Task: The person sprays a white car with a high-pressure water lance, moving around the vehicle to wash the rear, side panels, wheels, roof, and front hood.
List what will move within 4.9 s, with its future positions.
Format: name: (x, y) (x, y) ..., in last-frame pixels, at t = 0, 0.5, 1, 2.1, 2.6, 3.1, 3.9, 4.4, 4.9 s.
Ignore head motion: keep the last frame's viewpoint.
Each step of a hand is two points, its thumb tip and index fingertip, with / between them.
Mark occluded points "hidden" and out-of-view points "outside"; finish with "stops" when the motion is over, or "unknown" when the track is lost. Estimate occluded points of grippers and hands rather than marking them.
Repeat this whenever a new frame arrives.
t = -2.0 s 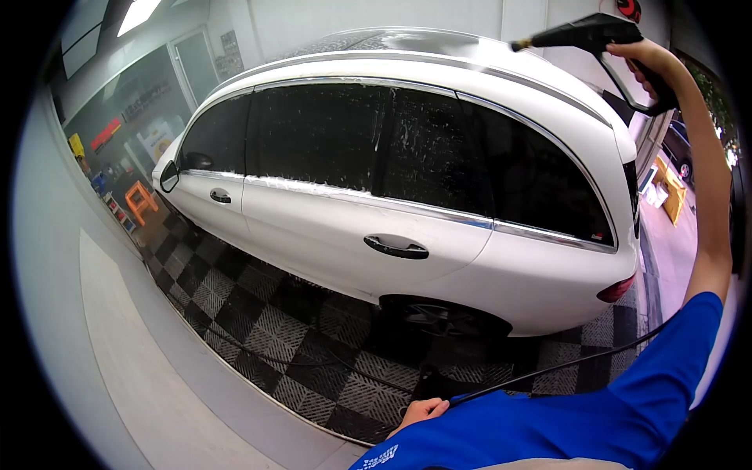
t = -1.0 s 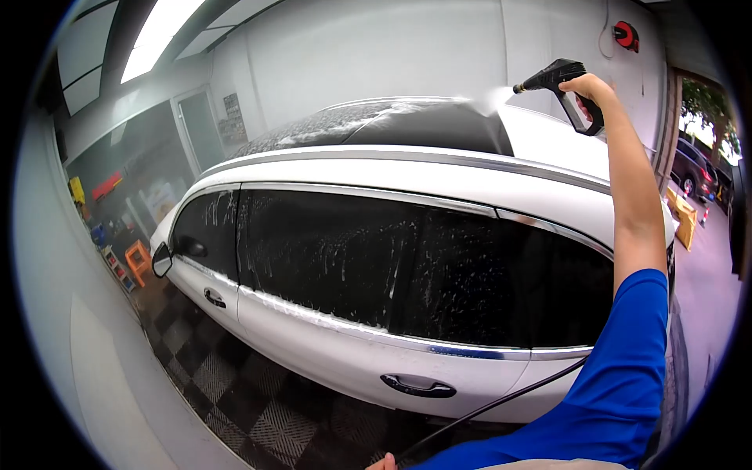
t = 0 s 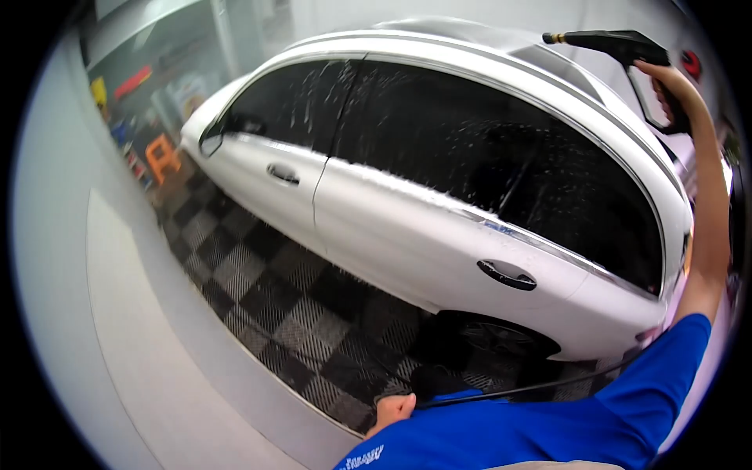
black pressure washer spray gun: (623, 48) (614, 22) outside outside outside (258, 20) (269, 11) (247, 12) (198, 42)
black high-pressure hose: (511, 391) (455, 387) (425, 334) (273, 259) (237, 262) (208, 249) (200, 220) hidden hidden
left hand: (416, 394)/(407, 409) (357, 397)/(359, 409) (306, 345)/(309, 361) (241, 241)/(234, 255) (222, 238)/(216, 251) (203, 236)/(199, 248) (197, 216)/(193, 225) (179, 188)/(173, 196) (161, 184)/(157, 191)
right hand: (623, 51)/(649, 74) (617, 30)/(639, 50) outside/(548, 13) outside outside (255, 23)/(255, 24) (269, 12)/(266, 17) (249, 14)/(243, 18) (196, 46)/(194, 48)

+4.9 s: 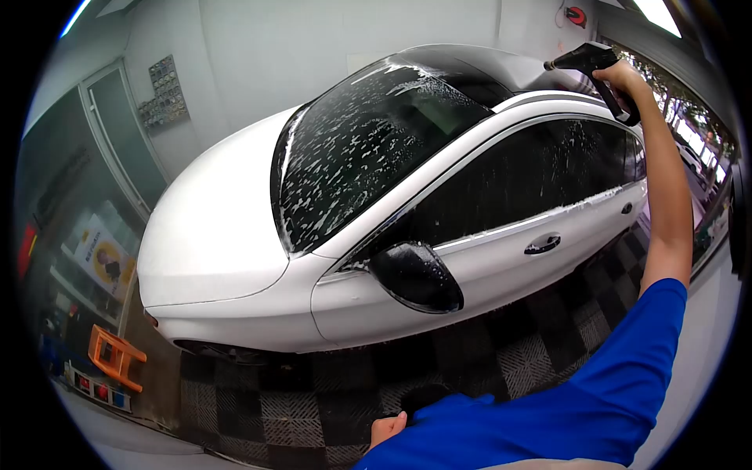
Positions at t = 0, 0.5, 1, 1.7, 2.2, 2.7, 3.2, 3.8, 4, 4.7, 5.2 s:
black pressure washer spray gun: (591, 61) (528, 54) (402, 20) (372, 75) (218, 337) (324, 254) (283, 238) (284, 196) (274, 191) (340, 114) (271, 148)
black high-pressure hose: hidden hidden hidden (226, 454) (212, 431) (233, 466) outside hidden hidden hidden hidden
left hand: (402, 410)/(396, 428) (324, 391)/(320, 408) (258, 358)/(251, 377) (200, 408)/(192, 409) (207, 434)/(206, 433) (201, 419)/(201, 421) (206, 398)/(210, 399) (221, 371)/(225, 370) (220, 368)/(224, 368) (218, 356)/(220, 359) (210, 358)/(212, 358)
right hand: (594, 70)/(608, 78) (535, 62)/(558, 77) (405, 24)/(423, 32) (368, 103)/(428, 108) (209, 371)/(227, 373) (320, 292)/(348, 335) (277, 271)/(295, 273) (285, 212)/(301, 214) (276, 205)/(292, 207) (345, 130)/(358, 141) (276, 157)/(286, 160)

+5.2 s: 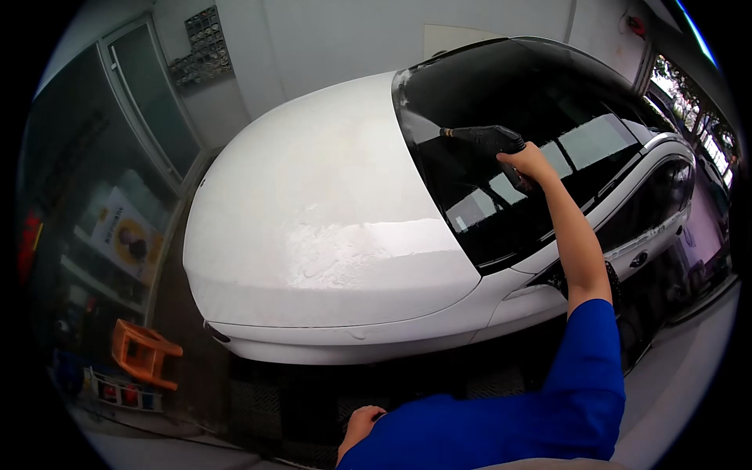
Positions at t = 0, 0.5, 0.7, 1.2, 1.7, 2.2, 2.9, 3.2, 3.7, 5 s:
black pressure washer spray gun: (491, 140) (526, 97) (569, 74) (496, 88) (454, 103) (466, 99) (470, 377) (505, 415) (474, 447) outside
black high-pressure hose: hidden hidden hidden hidden hidden hidden (383, 452) (394, 467) outside outside
left hand: (388, 413)/(386, 410) (393, 410)/(391, 409) (394, 411)/(391, 411) (388, 415)/(381, 413) (380, 422)/(375, 419) (381, 413)/(370, 412) (378, 447)/(370, 437) (382, 461)/(376, 451) outside/(372, 463) (304, 465)/(301, 458)
right hand: (501, 155)/(516, 163) (529, 110)/(545, 119) (565, 86)/(576, 100) (496, 100)/(509, 112) (458, 115)/(472, 127) (471, 115)/(486, 123) (490, 420)/(506, 411) (504, 460)/(519, 463) outside outside

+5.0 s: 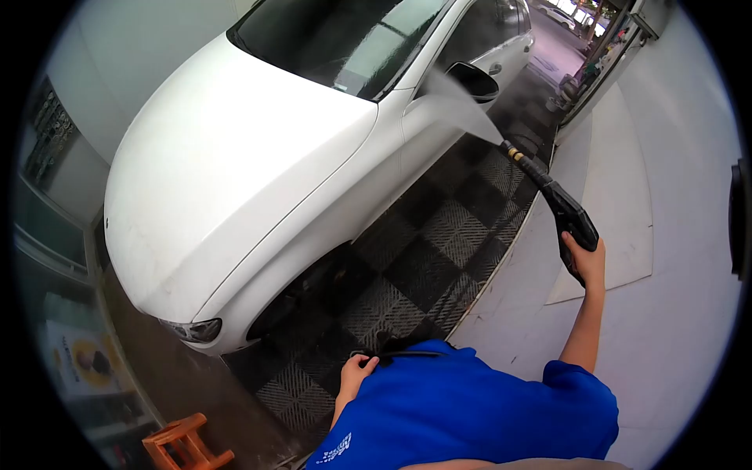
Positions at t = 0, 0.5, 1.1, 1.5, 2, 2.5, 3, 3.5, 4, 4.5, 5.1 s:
black pressure washer spray gun: (562, 206) (430, 270) (460, 230) (465, 231) (442, 240) (372, 297) (370, 339) (375, 321) (327, 383) (332, 388) (370, 323)
black high-pressure hose: (405, 354) (437, 349) (425, 344) (423, 341) (395, 361) (339, 411) (320, 425) (324, 425) (319, 430) (321, 429) (318, 423)
left hand: (377, 355)/(368, 358) (399, 351)/(386, 353) (393, 352)/(381, 357) (392, 352)/(379, 357) (364, 374)/(355, 380) (300, 416)/(295, 418) (285, 429)/(281, 430) (289, 435)/(286, 436) stops
right hand: (566, 232)/(571, 237) (472, 284)/(478, 274) (479, 251)/(487, 246) (475, 244)/(483, 240) (449, 251)/(459, 249) (386, 319)/(397, 315) (384, 359)/(397, 358) (388, 345)/(398, 343) (355, 391)/(358, 386) (356, 394)/(361, 389) (385, 346)/(395, 346)

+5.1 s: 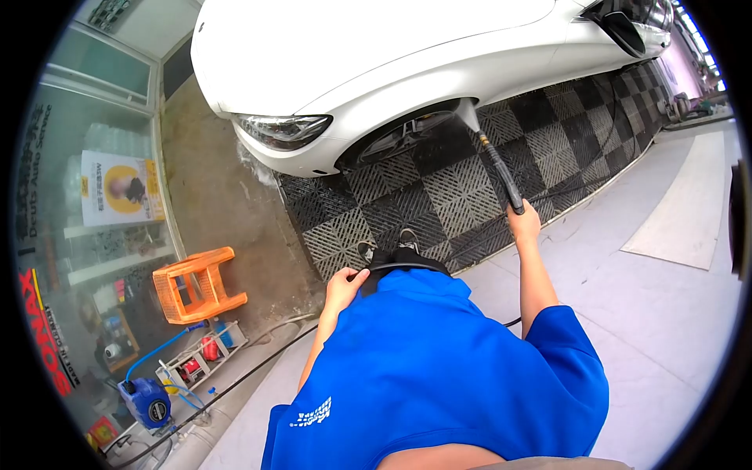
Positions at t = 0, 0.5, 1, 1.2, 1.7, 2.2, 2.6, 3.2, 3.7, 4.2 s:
black pressure washer spray gun: (503, 173) (435, 213) (464, 180) (497, 169) (486, 182) (466, 180) (444, 199) (496, 173) (447, 208) (454, 201)
right hand: (509, 202)/(516, 206) (460, 228)/(466, 225) (488, 199)/(494, 200) (512, 192)/(518, 196) (498, 201)/(504, 199) (485, 200)/(489, 196) (466, 212)/(471, 209) (504, 196)/(508, 198) (464, 225)/(469, 221) (476, 221)/(481, 219)

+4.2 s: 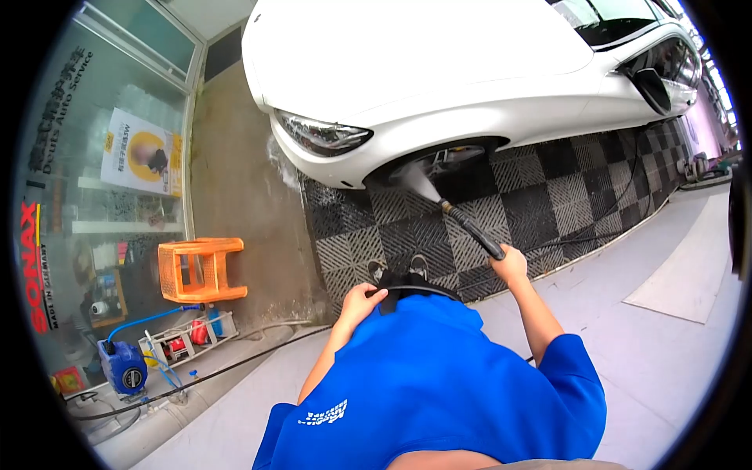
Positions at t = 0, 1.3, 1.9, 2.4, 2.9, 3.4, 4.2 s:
black pressure washer spray gun: (475, 231) (535, 119) (328, 159) (486, 9) (276, 82) (215, 73) (221, 5)
black high-pressure hose: (417, 288) (396, 295) (309, 292) (257, 262) (219, 227) (187, 203) (169, 141)
left hand: (386, 289)/(375, 288) (383, 295)/(373, 289) (298, 292)/(297, 287) (258, 258)/(259, 259) (217, 224)/(218, 226) (183, 200)/(185, 201) (163, 135)/(165, 136)
right hand: (492, 253)/(498, 252) (562, 170)/(571, 177) (354, 193)/(372, 187) (493, 44)/(505, 66) (279, 94)/(295, 91) (208, 93)/(218, 92) (210, 24)/(212, 29)

